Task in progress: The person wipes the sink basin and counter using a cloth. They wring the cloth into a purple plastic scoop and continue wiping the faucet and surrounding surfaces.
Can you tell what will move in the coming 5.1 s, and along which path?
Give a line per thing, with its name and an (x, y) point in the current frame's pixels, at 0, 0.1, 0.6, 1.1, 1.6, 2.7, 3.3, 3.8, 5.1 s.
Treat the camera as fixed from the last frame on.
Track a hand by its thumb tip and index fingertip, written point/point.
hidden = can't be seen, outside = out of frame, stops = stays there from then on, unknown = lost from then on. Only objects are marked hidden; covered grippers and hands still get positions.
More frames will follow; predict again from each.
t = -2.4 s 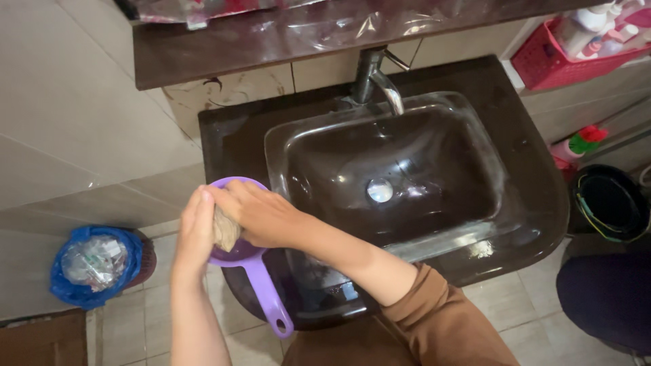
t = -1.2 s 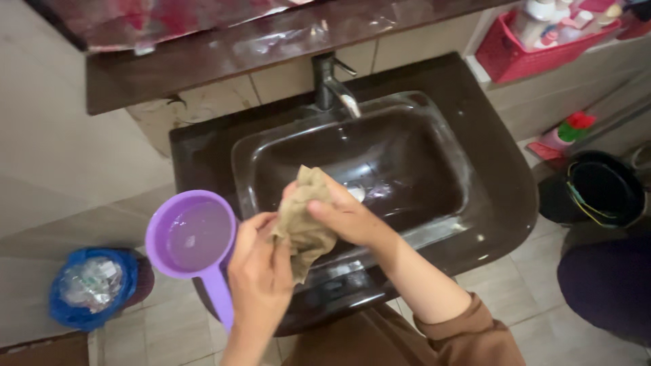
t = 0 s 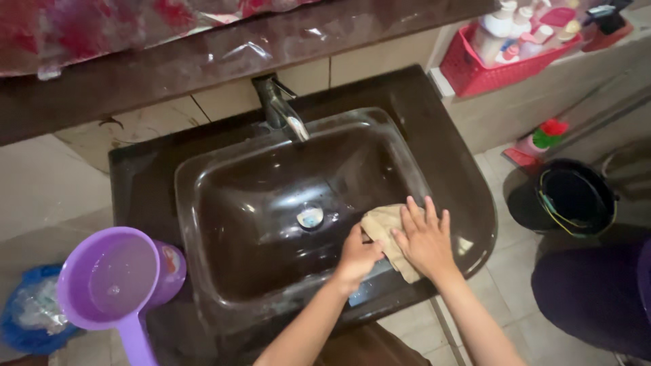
beige cloth: (392, 236) (390, 234) (381, 185) (385, 172) (396, 221) (351, 184) (347, 229) (313, 253) (252, 286)
left hand: (380, 241)/(377, 226) (378, 239)/(369, 220) (352, 273)/(350, 260) (345, 282)/(346, 269) (346, 283)/(346, 272) (347, 283)/(346, 276) (345, 289)/(342, 282) (323, 317)/(319, 307) outside/(278, 364)
right hand: (394, 230)/(404, 206) (396, 226)/(404, 201) (385, 171)/(386, 144) (379, 179)/(367, 161) (387, 239)/(380, 232) (341, 204)/(326, 187) (339, 248)/(327, 234) (322, 264)/(313, 262) (252, 287)/(252, 289)

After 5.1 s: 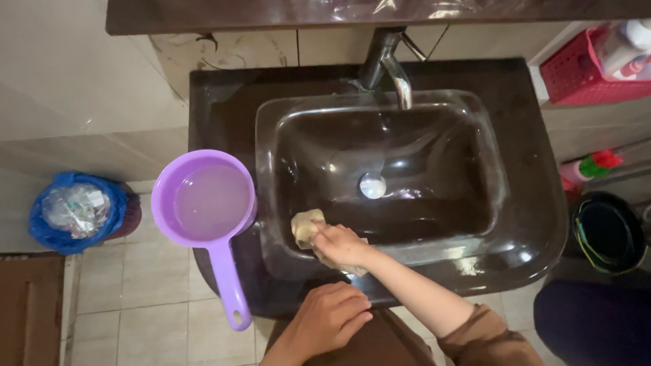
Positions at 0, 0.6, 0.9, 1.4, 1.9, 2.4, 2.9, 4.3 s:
beige cloth: (315, 234) (304, 234) (158, 202) (190, 203) (169, 184) (168, 188) (167, 192) hidden
left hand: (370, 317)/(364, 308) outside (182, 246)/(142, 172) (177, 217)/(177, 189) (205, 214)/(163, 157) (193, 192)/(183, 166) (149, 205)/(151, 145) (161, 154)/(181, 147)
right hand: (318, 234)/(312, 237) (328, 223)/(308, 222) (183, 229)/(169, 181) (197, 212)/(179, 186) (177, 186)/(162, 166) (176, 220)/(113, 184) (160, 220)/(149, 167) (150, 167)/(149, 163)

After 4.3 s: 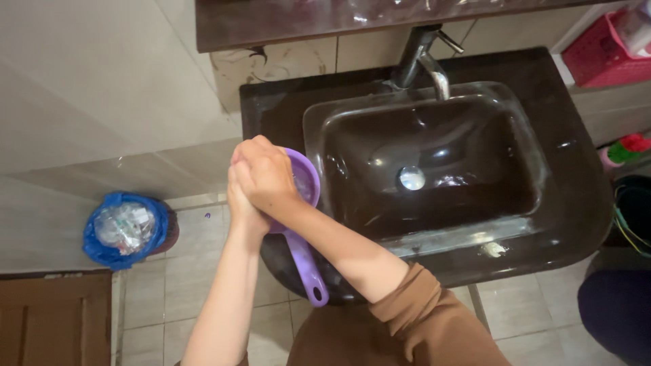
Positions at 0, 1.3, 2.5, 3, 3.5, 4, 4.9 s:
beige cloth: hidden hidden (259, 172) (263, 183) (272, 272) (281, 337) (264, 267)
purple plastic scoop: (292, 201) (292, 201) (292, 201) (292, 201) (292, 201) (292, 201) (309, 226)
left hand: (241, 156)/(255, 149) (247, 157)/(262, 153) (236, 165)/(256, 153) (249, 189)/(236, 170) (246, 307)/(232, 239) (250, 353)/(259, 311) (235, 276)/(241, 232)
right hand: (242, 164)/(239, 162) (247, 160)/(245, 159) (250, 170)/(249, 134) (267, 196)/(265, 157) (306, 282)/(292, 237) (341, 244)/(336, 230) (314, 266)/(312, 266)

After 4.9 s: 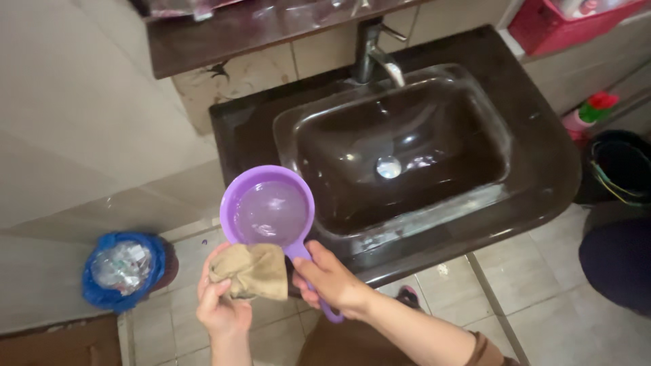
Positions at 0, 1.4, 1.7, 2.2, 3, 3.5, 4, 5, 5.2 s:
beige cloth: (251, 271) (555, 225) (593, 205) outside outside outside outside outside outside
purple plastic scoop: (270, 216) outside outside outside outside outside outside outside outside
left hand: (223, 284)/(225, 242) (535, 225)/(534, 184) (571, 200)/(577, 166) outside outside outside outside outside outside
right hand: (295, 262)/(294, 263) (608, 247)/(600, 246) (632, 231)/(627, 233) outside outside outside outside outside outside

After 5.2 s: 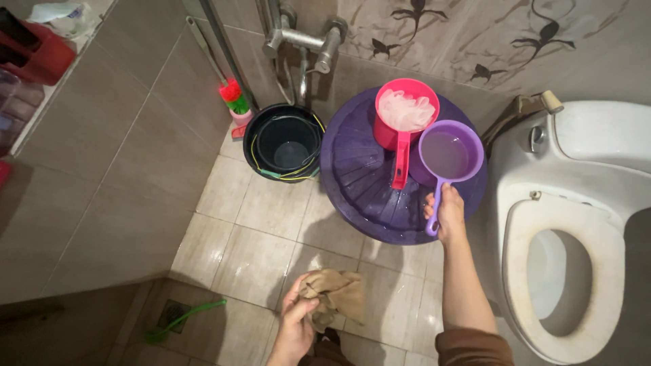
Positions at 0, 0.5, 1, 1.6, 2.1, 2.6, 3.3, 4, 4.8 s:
beige cloth: (335, 296) (333, 299) (304, 325) outside outside outside outside outside outside
left hand: (313, 301)/(316, 271) (312, 306)/(313, 275) (290, 358)/(279, 316) outside outside outside outside outside outside
right hand: (447, 183)/(438, 190) (454, 190)/(456, 196) (334, 320)/(320, 287) outside outside outside outside outside outside

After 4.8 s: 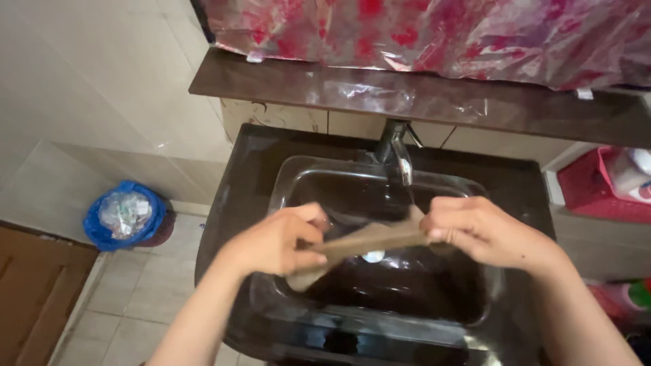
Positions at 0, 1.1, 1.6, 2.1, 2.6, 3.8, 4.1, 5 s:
beige cloth: (364, 244) (332, 226) (336, 172) (351, 166) (347, 173) (346, 164) (341, 163) (341, 163)
left hand: (323, 265)/(320, 250) (300, 211)/(311, 201) (319, 163)/(305, 165) (340, 142)/(340, 143) (343, 143)/(343, 141) (333, 166)/(330, 141) (324, 162)/(323, 140) (331, 164)/(322, 146)
right hand: (432, 231)/(428, 232) (365, 227)/(382, 215) (369, 167)/(376, 168) (353, 149)/(367, 123) (355, 147)/(361, 135) (351, 160)/(359, 154) (331, 164)/(345, 152) (341, 158)/(349, 151)

